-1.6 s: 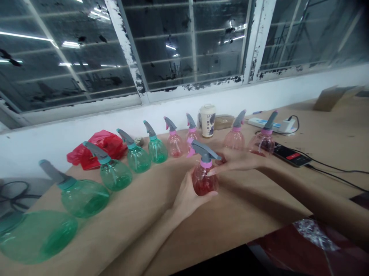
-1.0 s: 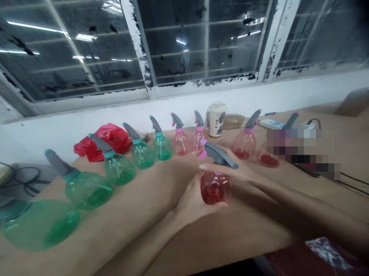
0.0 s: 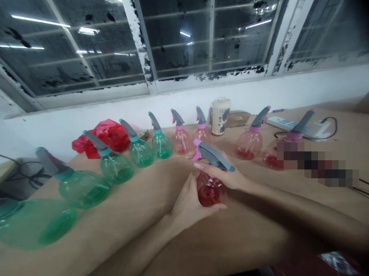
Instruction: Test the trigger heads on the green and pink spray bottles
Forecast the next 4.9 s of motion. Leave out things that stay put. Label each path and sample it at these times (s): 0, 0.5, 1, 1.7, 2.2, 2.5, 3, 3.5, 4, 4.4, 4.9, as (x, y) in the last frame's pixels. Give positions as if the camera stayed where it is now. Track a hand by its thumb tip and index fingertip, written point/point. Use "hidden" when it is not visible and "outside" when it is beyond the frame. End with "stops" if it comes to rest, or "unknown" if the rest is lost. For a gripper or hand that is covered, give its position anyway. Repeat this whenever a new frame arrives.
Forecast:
pink spray bottle: (210, 182) (211, 183) (211, 183) (224, 176) (224, 174) (226, 173) (225, 173) (220, 170) (199, 176) (201, 178) (200, 181)
left hand: (224, 207)/(206, 170) (224, 207)/(207, 169) (221, 206)/(206, 173) (183, 115)/(173, 109) (181, 120)/(182, 113) (198, 105)/(189, 100) (202, 118)/(199, 107) (210, 123)/(206, 120) (209, 160)/(200, 143) (207, 155)/(202, 155) (208, 156)/(204, 159)
right hand: (197, 165)/(197, 163) (198, 166)/(195, 162) (197, 165)/(196, 163) (206, 156)/(210, 138) (207, 158)/(214, 143) (209, 158)/(219, 150) (208, 160)/(215, 146) (205, 165)/(220, 139) (192, 206)/(195, 168) (192, 206)/(195, 170) (195, 214)/(197, 172)

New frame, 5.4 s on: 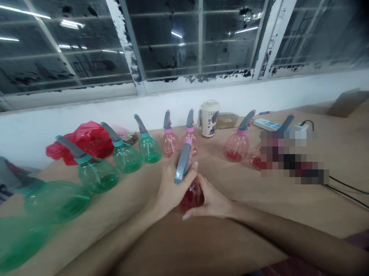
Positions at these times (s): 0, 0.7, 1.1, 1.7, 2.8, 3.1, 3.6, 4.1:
left hand: (195, 164)/(193, 154) (196, 165)/(197, 163) (200, 166)/(194, 170) (199, 167)/(196, 160) (198, 165)/(194, 169) (197, 164)/(198, 161) stops
right hand: (186, 221)/(185, 173) (186, 224)/(183, 174) (186, 225)/(182, 175) (188, 226)/(184, 168) (185, 229)/(179, 179) (184, 228)/(181, 180) (186, 227)/(184, 177) (185, 227)/(183, 175)

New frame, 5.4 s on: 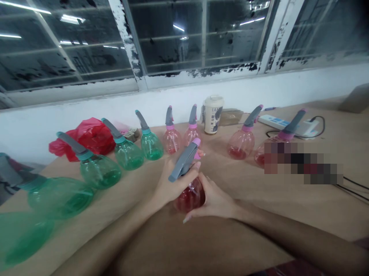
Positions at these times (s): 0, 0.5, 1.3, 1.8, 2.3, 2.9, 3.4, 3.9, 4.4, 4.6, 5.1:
pink spray bottle: (189, 189) (189, 189) (189, 184) (201, 158) (215, 142) (217, 136) stops
pink spray bottle: (242, 140) (242, 140) (242, 140) (242, 140) (242, 140) (241, 137) (240, 148) (203, 173) (188, 179) (187, 182) (189, 186)
left hand: (198, 164)/(200, 156) (198, 164)/(200, 157) (193, 160)/(189, 147) (207, 158)/(197, 147) (222, 138)/(209, 129) (222, 133)/(211, 121) (215, 151)/(210, 136) (214, 182)/(204, 160) (200, 165)/(198, 160) (193, 168)/(194, 163) (202, 170)/(199, 164)
right hand: (187, 224)/(186, 174) (187, 225)/(183, 174) (191, 217)/(183, 172) (205, 185)/(208, 152) (252, 147)/(258, 134) (238, 138)/(248, 126) (236, 151)/(247, 139) (200, 188)/(207, 173) (177, 209)/(188, 167) (179, 212)/(187, 170) (182, 219)/(189, 163)

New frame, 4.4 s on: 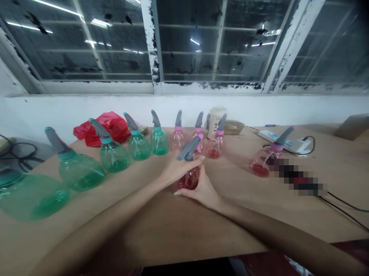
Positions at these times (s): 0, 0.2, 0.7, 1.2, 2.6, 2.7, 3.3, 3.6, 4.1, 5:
right hand: (177, 193)/(190, 162) (178, 196)/(188, 165) (180, 202)/(191, 158) (181, 204)/(188, 161) stops

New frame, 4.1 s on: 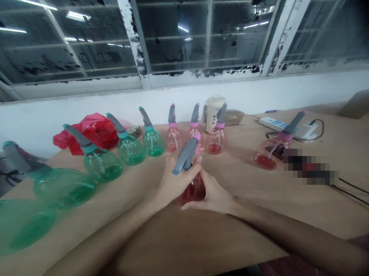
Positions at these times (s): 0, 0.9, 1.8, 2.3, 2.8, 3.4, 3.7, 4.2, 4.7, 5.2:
pink spray bottle: (191, 182) (192, 182) (192, 183) (192, 182) (192, 182) (192, 184) (191, 184) (191, 182) (236, 162) (245, 145)
left hand: (199, 159)/(197, 159) (202, 160)/(198, 160) (202, 161)/(199, 160) (201, 161)/(197, 164) (201, 161)/(199, 161) (202, 161)/(198, 163) (202, 161)/(198, 162) (204, 162)/(195, 146) (242, 174)/(228, 156) (254, 149)/(232, 138)
right hand: (184, 212)/(187, 160) (185, 214)/(186, 161) (185, 215)/(187, 161) (186, 214)/(186, 167) (186, 213)/(186, 166) (185, 216)/(187, 162) (185, 215)/(186, 164) (186, 212)/(186, 169) (233, 187)/(236, 156) (298, 154)/(296, 152)

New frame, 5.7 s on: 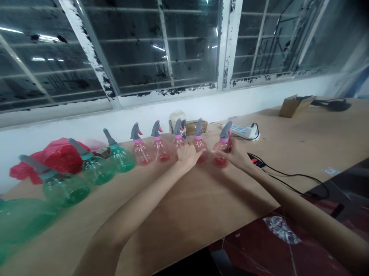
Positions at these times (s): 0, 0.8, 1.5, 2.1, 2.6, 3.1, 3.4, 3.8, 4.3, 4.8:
pink spray bottle: (222, 150) (175, 192) (157, 195) (155, 197) (156, 194) stops
left hand: (206, 149)/(191, 146) (176, 197)/(166, 167) unknown
right hand: (216, 152)/(224, 141) (165, 214)/(172, 187) (148, 223)/(151, 189) (148, 226)/(150, 187) (151, 219)/(154, 183) (150, 217)/(154, 181) stops

